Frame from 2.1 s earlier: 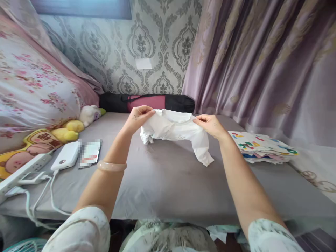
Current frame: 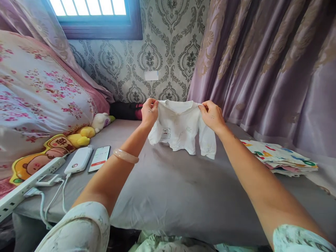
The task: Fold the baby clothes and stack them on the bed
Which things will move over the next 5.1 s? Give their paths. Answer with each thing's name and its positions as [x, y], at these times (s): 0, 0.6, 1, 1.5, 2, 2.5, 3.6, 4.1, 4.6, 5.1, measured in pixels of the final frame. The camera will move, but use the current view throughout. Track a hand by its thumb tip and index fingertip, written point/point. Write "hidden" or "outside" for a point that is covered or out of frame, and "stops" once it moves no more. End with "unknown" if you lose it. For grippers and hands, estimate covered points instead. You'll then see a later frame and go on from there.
white long-sleeved baby shirt with bear print: [180, 126] [175, 170] [172, 182] [170, 163] [170, 154] [170, 153] [170, 148] stops
left hand: [157, 102]/[158, 104] [144, 110]/[144, 113] [157, 144]/[156, 146] [158, 135]/[156, 136] [160, 130]/[158, 132] [163, 130]/[161, 131] [141, 143]/[139, 146] [143, 142]/[142, 141] [138, 135]/[134, 136] [134, 133]/[130, 136]
right hand: [198, 104]/[199, 109] [208, 116]/[208, 120] [188, 147]/[190, 150] [183, 140]/[185, 140] [181, 132]/[183, 134] [178, 131]/[179, 131] [203, 153]/[206, 154] [209, 147]/[210, 142] [212, 142]/[215, 144] [213, 141]/[214, 141]

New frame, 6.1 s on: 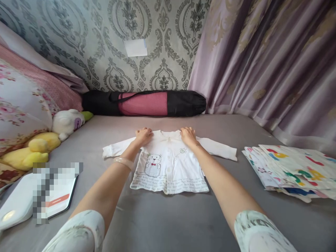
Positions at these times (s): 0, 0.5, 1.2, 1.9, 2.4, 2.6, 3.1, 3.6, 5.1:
left hand: [152, 133]/[151, 133] [151, 133]/[150, 133] [193, 142]/[194, 139] [192, 147]/[193, 138] [201, 154]/[193, 137] [201, 154]/[193, 137] [154, 135]/[153, 131] [107, 148]/[105, 149] [128, 146]/[125, 140]
right hand: [181, 132]/[180, 132] [183, 133]/[181, 130] [225, 146]/[226, 145] [190, 143]/[192, 137] [219, 149]/[218, 143] [215, 146]/[215, 139] [187, 140]/[185, 135] [143, 140]/[145, 134] [143, 142]/[145, 135]

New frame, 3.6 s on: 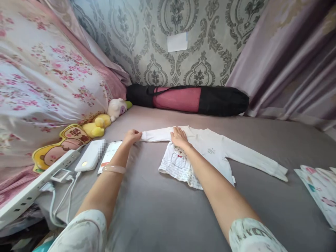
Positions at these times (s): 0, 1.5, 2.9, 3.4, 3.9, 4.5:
left hand: [141, 133]/[140, 135] [158, 135]/[155, 130] [167, 164]/[161, 165] [162, 162]/[159, 155] [193, 152]/[192, 143] [188, 174]/[190, 158]
right hand: [172, 132]/[174, 128] [171, 135]/[173, 129] [225, 181]/[233, 193] [231, 177]/[237, 178] [197, 153]/[199, 144] [197, 177]/[197, 160]

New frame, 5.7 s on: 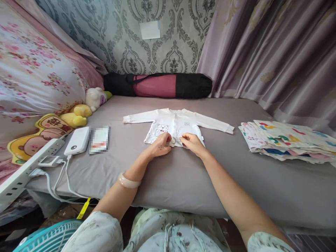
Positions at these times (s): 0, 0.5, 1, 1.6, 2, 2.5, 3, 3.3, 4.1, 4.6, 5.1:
left hand: [167, 147]/[171, 142] [173, 140]/[172, 142] [165, 141]/[170, 143] [162, 139]/[168, 133] [167, 138]/[165, 131] [169, 139]/[161, 130] [172, 143]/[160, 131] [169, 137]/[162, 132] [186, 122]/[188, 119] [198, 124]/[197, 116] [199, 126]/[198, 116]
right hand: [179, 138]/[180, 141] [180, 135]/[181, 138] [180, 142]/[174, 144] [169, 151]/[165, 140] [175, 142]/[172, 131] [178, 141]/[178, 131] [182, 140]/[185, 132] [218, 120]/[217, 119] [226, 127]/[229, 126] [228, 111]/[230, 112] [211, 103]/[212, 104]

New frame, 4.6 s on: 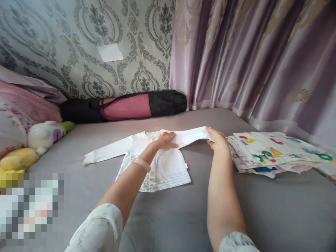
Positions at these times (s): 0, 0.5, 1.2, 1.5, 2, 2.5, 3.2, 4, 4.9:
right hand: [205, 128]/[208, 129] [187, 123]/[187, 124] [162, 128]/[158, 130] [192, 122]/[180, 124] [166, 139]/[166, 133] [164, 142]/[171, 134] [144, 145]/[144, 139] [157, 142]/[159, 134] [155, 138]/[161, 131]

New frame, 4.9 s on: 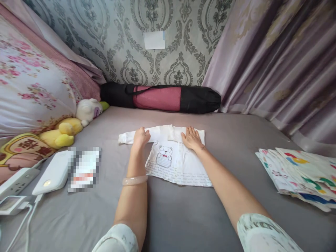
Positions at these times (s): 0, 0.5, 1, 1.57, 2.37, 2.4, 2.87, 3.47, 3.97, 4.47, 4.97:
left hand: [147, 131]/[145, 130] [124, 137]/[120, 137] [128, 134]/[125, 135] [122, 124]/[122, 121] [147, 112]/[147, 116] [150, 112]/[149, 116] [156, 116]/[161, 120] [162, 138]/[163, 130] [162, 138]/[163, 130] [171, 135]/[171, 129] [172, 134]/[171, 128]
right hand: [182, 134]/[187, 128] [167, 134]/[168, 126] [163, 133]/[163, 129] [152, 138]/[158, 129] [177, 127]/[173, 130] [179, 128]/[174, 130] [190, 126]/[178, 128] [184, 134]/[183, 131] [193, 136]/[194, 131] [173, 137]/[172, 129] [174, 136]/[173, 130]

